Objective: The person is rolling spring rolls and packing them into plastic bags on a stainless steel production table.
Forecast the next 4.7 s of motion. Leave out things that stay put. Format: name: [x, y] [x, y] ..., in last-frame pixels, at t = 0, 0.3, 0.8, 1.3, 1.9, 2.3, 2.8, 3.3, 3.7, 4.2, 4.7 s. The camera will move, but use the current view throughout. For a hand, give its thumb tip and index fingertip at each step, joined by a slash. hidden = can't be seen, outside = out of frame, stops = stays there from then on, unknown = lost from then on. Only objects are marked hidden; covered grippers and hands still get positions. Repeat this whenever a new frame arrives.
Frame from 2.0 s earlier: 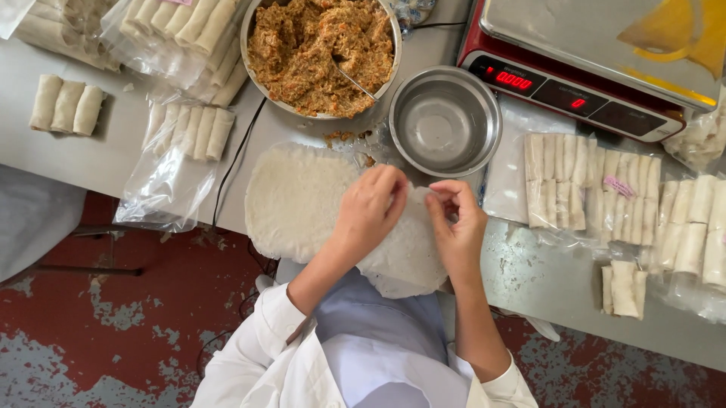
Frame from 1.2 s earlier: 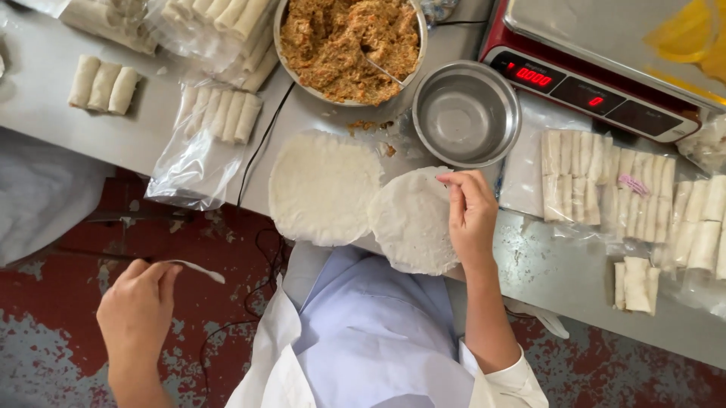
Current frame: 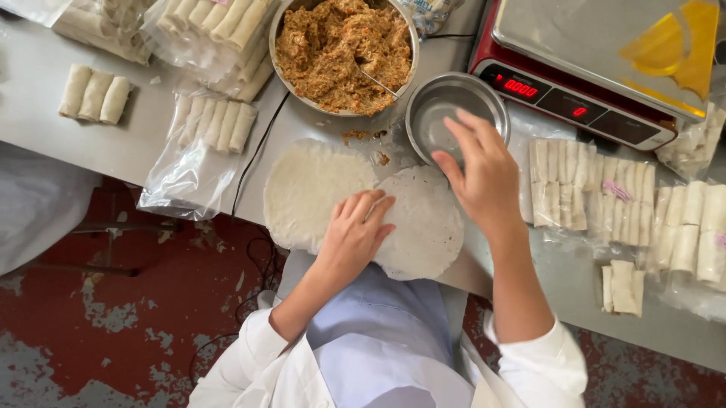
metal fork: [377, 82] [377, 82] [377, 82] [377, 82] [377, 82] [377, 82] [379, 6] [373, 23] [370, 35] [448, 205] [453, 232]
left hand: [392, 226]/[391, 199] [381, 228]/[384, 202] [380, 224]/[384, 200] [380, 221]/[385, 198] [377, 223]/[380, 201] [371, 221]/[376, 194] [345, 205]/[355, 178] [347, 208]/[355, 179] [351, 208]/[359, 179] [364, 227]/[368, 200] [391, 269]/[384, 259]
right hand: [433, 152]/[448, 122] [422, 164]/[425, 138] [406, 210]/[421, 173] [426, 167]/[439, 138] [410, 238]/[420, 193] [385, 116]/[381, 83] outside/[409, 1] [328, 15]/[346, 20] [371, 16]/[396, 37] [466, 202]/[473, 203] [483, 233]/[488, 237]

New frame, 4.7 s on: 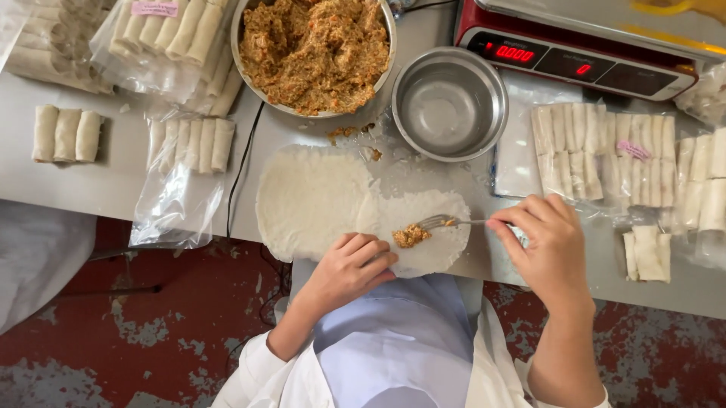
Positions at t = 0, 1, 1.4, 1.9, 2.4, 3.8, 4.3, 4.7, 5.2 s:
thin wrapper / spring roll: [422, 227] [422, 227] [422, 227] [418, 224] [415, 218] [415, 216] [416, 219] [412, 217] [407, 214]
metal fork: [459, 222] [449, 237] [444, 232] [445, 200] [386, 101] stops
left hand: [399, 271]/[390, 261] [392, 259]/[389, 260] [393, 257]/[389, 263] [394, 258]/[391, 263] [393, 213]/[385, 216] [407, 222]/[409, 218] [402, 250]/[397, 205] [383, 236]/[396, 200] [385, 218]/[391, 219]
right hand: [490, 221]/[497, 225] [474, 249]/[475, 251] [468, 242]/[470, 246] [473, 211]/[465, 207] [400, 126]/[385, 111] [420, 225]/[420, 216] [423, 249]/[442, 206] [430, 237]/[441, 208] [409, 234]/[404, 222]

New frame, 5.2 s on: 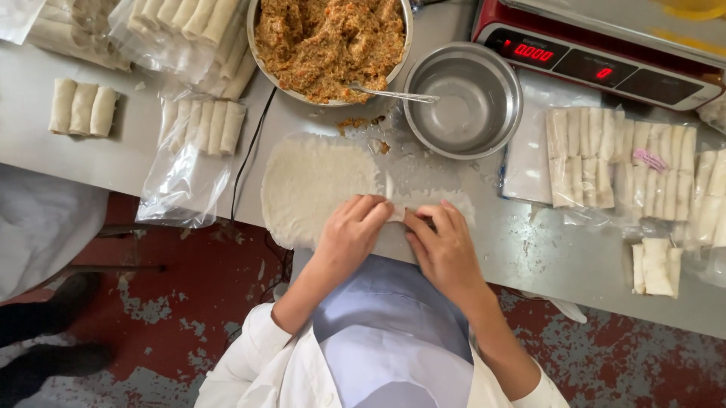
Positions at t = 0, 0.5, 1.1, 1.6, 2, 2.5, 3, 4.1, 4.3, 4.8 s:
thin wrapper / spring roll: [408, 211] [429, 212] [420, 203] [421, 200] [422, 199] [424, 196] [430, 195] [432, 184] [434, 187] [428, 198]
left hand: [385, 212]/[390, 214] [410, 221]/[415, 220] [401, 223]/[407, 220] [409, 211]/[408, 206] [418, 198]/[416, 185] [412, 194]/[407, 193] [415, 190]/[406, 191] [414, 172]/[414, 176] [413, 181]/[414, 185] [403, 193]/[409, 190]
right hand: [408, 230]/[404, 218] [453, 227]/[448, 219] [427, 218]/[421, 214] [421, 215]/[421, 209] [419, 208]/[425, 203] [426, 203]/[425, 196] [432, 182]/[433, 185] [426, 186]/[430, 175] [430, 193]/[429, 181] [431, 205]/[432, 192]

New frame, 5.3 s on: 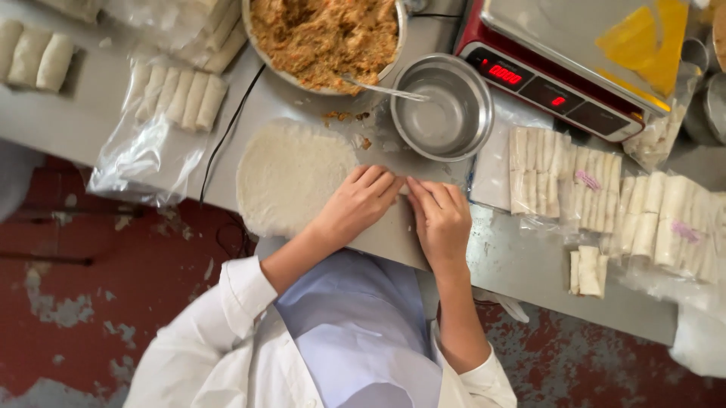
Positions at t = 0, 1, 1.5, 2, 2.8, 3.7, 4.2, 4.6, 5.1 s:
thin wrapper / spring roll: [405, 187] [546, 268] stops
round white spring roll wrapper: [295, 177] [296, 188] [360, 231] [406, 212] [404, 203] [400, 198] [399, 207] [402, 225] [406, 223]
left hand: [395, 194]/[396, 183] [266, 156]/[252, 151] [356, 223]/[368, 203] [336, 206]/[347, 173] [384, 250]/[367, 215] [377, 231]/[373, 219] [369, 212]/[368, 215] [361, 214]/[367, 220] [374, 195]/[368, 182]
right hand: [409, 192]/[409, 179] [535, 270]/[555, 268] [429, 246]/[460, 212] [440, 213]/[461, 193] [376, 243]/[379, 235] [393, 218]/[402, 216] [402, 208]/[411, 205] [414, 193]/[406, 199] [431, 192]/[424, 194]

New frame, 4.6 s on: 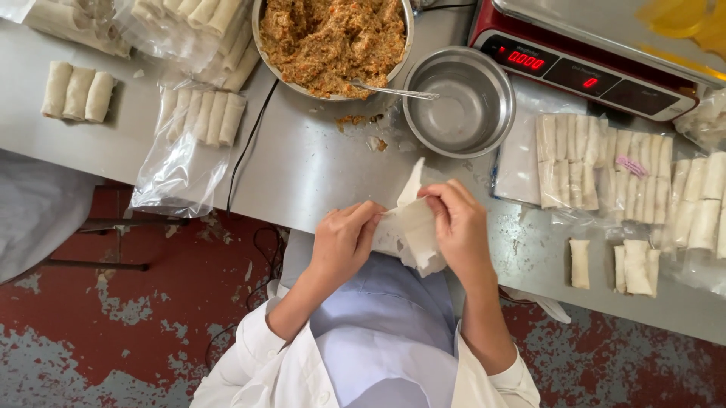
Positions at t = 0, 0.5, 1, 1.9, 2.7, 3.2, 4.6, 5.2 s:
round white spring roll wrapper: [420, 224] [424, 222] [428, 222] [493, 217] [428, 198] [418, 209] [418, 216] [418, 216]
round white spring roll wrapper: [388, 233] [390, 229] [389, 221] [316, 188] [298, 178] stops
left hand: [376, 215]/[382, 221] [389, 195]/[382, 182] [377, 201]/[373, 208] [281, 167]/[261, 158] [395, 226]/[399, 226] [394, 264]/[389, 229] [381, 200]/[388, 186] [385, 205]/[394, 192]
right hand: [428, 192]/[420, 199] [446, 189]/[439, 192] [445, 181]/[440, 185] [545, 199]/[544, 204] [476, 226]/[474, 223] [463, 208]/[467, 173] [452, 180]/[453, 153] [412, 215]/[420, 173]

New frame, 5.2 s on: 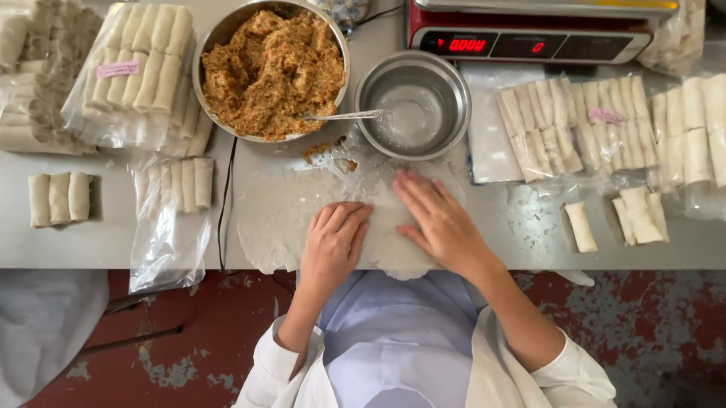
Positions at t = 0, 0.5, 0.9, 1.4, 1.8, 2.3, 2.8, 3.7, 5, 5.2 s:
metal fork: [343, 116] [343, 116] [343, 116] [343, 116] [343, 116] [343, 116] [264, 47] hidden [442, 222] [438, 223]
left hand: [365, 224]/[371, 208] [367, 222]/[371, 209] [366, 222]/[370, 208] [362, 220]/[366, 207] [362, 224]/[365, 211] [349, 221]/[351, 204] [347, 223]/[349, 210] [348, 222]/[349, 213] [390, 276]/[383, 252] [389, 281]/[381, 259]
right hand: [393, 226]/[390, 184] [414, 220]/[422, 172] [379, 249]/[382, 195] [420, 162]/[418, 136] [399, 195]/[392, 176] [341, 130]/[336, 98] [305, 2]/[306, 46] [249, 11]/[258, 27] [478, 223]/[471, 223] [472, 228]/[464, 226]

